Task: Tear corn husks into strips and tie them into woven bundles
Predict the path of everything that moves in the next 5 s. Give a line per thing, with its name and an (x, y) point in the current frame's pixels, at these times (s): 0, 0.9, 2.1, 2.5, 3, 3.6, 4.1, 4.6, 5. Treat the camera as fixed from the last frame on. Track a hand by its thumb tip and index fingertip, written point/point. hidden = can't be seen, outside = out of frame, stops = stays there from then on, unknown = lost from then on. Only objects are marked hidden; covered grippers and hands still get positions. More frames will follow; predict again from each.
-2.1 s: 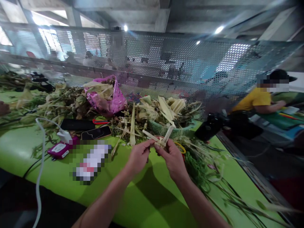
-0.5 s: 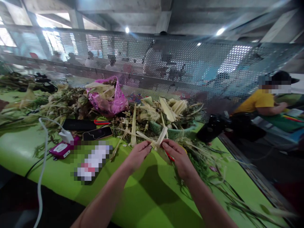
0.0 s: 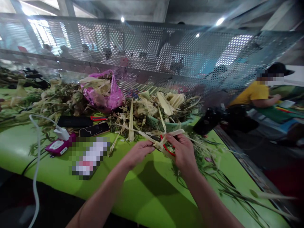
knotted bundle of pale corn husk strips: (159, 144) (153, 137) (156, 141) (156, 144) (162, 150) (151, 140) (155, 142) (149, 135) (148, 137)
left hand: (156, 148)/(159, 151) (155, 140)/(154, 143) (158, 143)/(162, 142) (157, 148)/(159, 149) (162, 155)/(160, 160) (152, 138)/(150, 145) (158, 145)/(155, 152) (149, 136)/(151, 134) (152, 138)/(152, 138)
right hand: (166, 134)/(165, 134) (156, 143)/(153, 141) (159, 138)/(159, 138) (160, 139)/(161, 141) (161, 138)/(162, 139) (156, 142)/(158, 146) (158, 139)/(156, 139) (149, 147)/(151, 150) (152, 149)/(155, 153)

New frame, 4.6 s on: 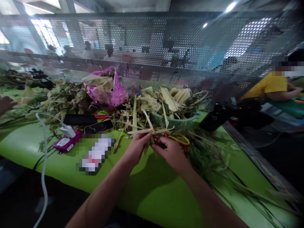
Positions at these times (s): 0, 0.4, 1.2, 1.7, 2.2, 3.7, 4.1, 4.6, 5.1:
knotted bundle of pale corn husk strips: (153, 132) (152, 134) (156, 136) (156, 138) (161, 140) (161, 142) (163, 143) (159, 142) (159, 137)
left hand: (153, 133)/(156, 131) (156, 135)/(156, 135) (155, 135)/(157, 136) (156, 136)/(156, 141) (162, 142)/(161, 143) (165, 146)/(162, 143) (164, 147)/(162, 146) (167, 149)/(168, 150) (161, 140)/(162, 140)
right hand: (154, 144)/(155, 147) (156, 146)/(160, 150) (161, 135)/(159, 135) (163, 135)/(165, 139) (168, 134)/(168, 133) (163, 138)/(162, 138) (165, 135)/(165, 135) (160, 141)/(160, 143) (170, 133)/(168, 132)

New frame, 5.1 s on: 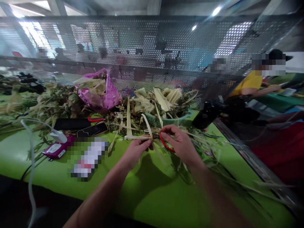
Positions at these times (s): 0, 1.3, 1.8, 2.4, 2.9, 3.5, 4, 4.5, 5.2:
knotted bundle of pale corn husk strips: (151, 137) (146, 137) (145, 137) (150, 137) (149, 135) (148, 135) (150, 136) (152, 138) (155, 142)
left hand: (154, 140)/(155, 140) (150, 139)/(149, 138) (148, 136)/(146, 138) (150, 138)/(149, 141) (149, 137)/(148, 138) (147, 136)/(146, 135) (150, 138)/(149, 139) (152, 138)/(150, 141) (156, 144)/(154, 148)
right hand: (162, 133)/(160, 132) (151, 142)/(153, 143) (151, 143)/(154, 146) (153, 137)/(154, 137) (152, 137)/(153, 138) (148, 140)/(150, 143) (151, 138)/(151, 135) (154, 136)/(155, 136) (155, 138)/(157, 138)

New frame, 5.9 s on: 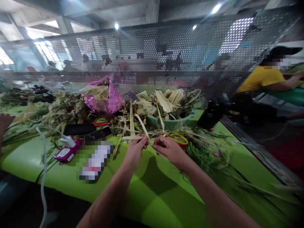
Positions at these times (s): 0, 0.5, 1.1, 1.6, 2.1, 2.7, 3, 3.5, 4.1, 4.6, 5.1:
left hand: (148, 136)/(147, 139) (153, 139)/(151, 142) (152, 145)/(151, 145) (151, 142)/(154, 139) (149, 137)/(151, 137) (157, 142)/(155, 141) (150, 138)/(149, 137) (153, 143)/(153, 142) (156, 144)/(155, 146) (157, 144)/(160, 144) (158, 145)/(150, 144)
right hand: (152, 145)/(155, 148) (156, 138)/(157, 142) (154, 150)/(150, 149) (157, 142)/(157, 143) (153, 147)/(148, 146) (156, 139)/(158, 140) (153, 141)/(155, 142) (154, 142)/(154, 140) (157, 140)/(158, 138) (158, 138)/(157, 136) (155, 142)/(150, 135)

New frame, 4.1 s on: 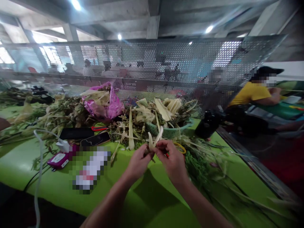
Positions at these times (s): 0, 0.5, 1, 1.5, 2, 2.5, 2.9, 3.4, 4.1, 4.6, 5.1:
knotted bundle of pale corn husk strips: (152, 146) (152, 149) (151, 149) (150, 149) (151, 150) (148, 151) (150, 154) (149, 153) (144, 147) stops
left hand: (155, 152)/(154, 154) (156, 153)/(158, 152) (156, 154)/(148, 152) (156, 157)/(150, 152) (154, 157)/(148, 153) (153, 155)/(147, 153) (154, 160)/(151, 156) (153, 162)/(148, 161) (149, 146)/(146, 146) (147, 144)/(145, 145) (145, 144)/(140, 145)
right hand: (156, 148)/(157, 146) (157, 146)/(156, 144) (154, 150)/(150, 143) (153, 151)/(149, 143) (155, 151)/(151, 143) (156, 151)/(149, 147) (154, 154)/(149, 150) (153, 157)/(148, 157) (153, 153)/(148, 150) (146, 158)/(147, 156) (149, 167)/(149, 168)

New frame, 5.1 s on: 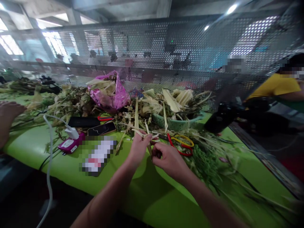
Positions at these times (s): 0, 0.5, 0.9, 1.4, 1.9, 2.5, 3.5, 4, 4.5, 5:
knotted bundle of pale corn husk strips: (149, 138) (153, 140) (154, 139) (154, 138) (162, 144) (161, 142) (164, 145) (161, 143) (157, 139) (154, 135)
left hand: (152, 134)/(147, 135) (157, 136)/(154, 138) (152, 132)/(155, 140) (154, 133)/(153, 139) (160, 138)/(160, 147) (172, 151)/(169, 154) (165, 142)/(168, 150) (161, 139)/(166, 145) (157, 137)/(159, 139) (154, 133)/(156, 132)
right hand: (156, 157)/(155, 158) (160, 141)/(161, 144) (161, 140)/(161, 143) (166, 138)/(166, 141) (167, 136)/(169, 140) (162, 143)/(162, 142) (168, 137)/(169, 129) (170, 134)/(170, 130) (163, 138)/(168, 145) (156, 143)/(160, 145)

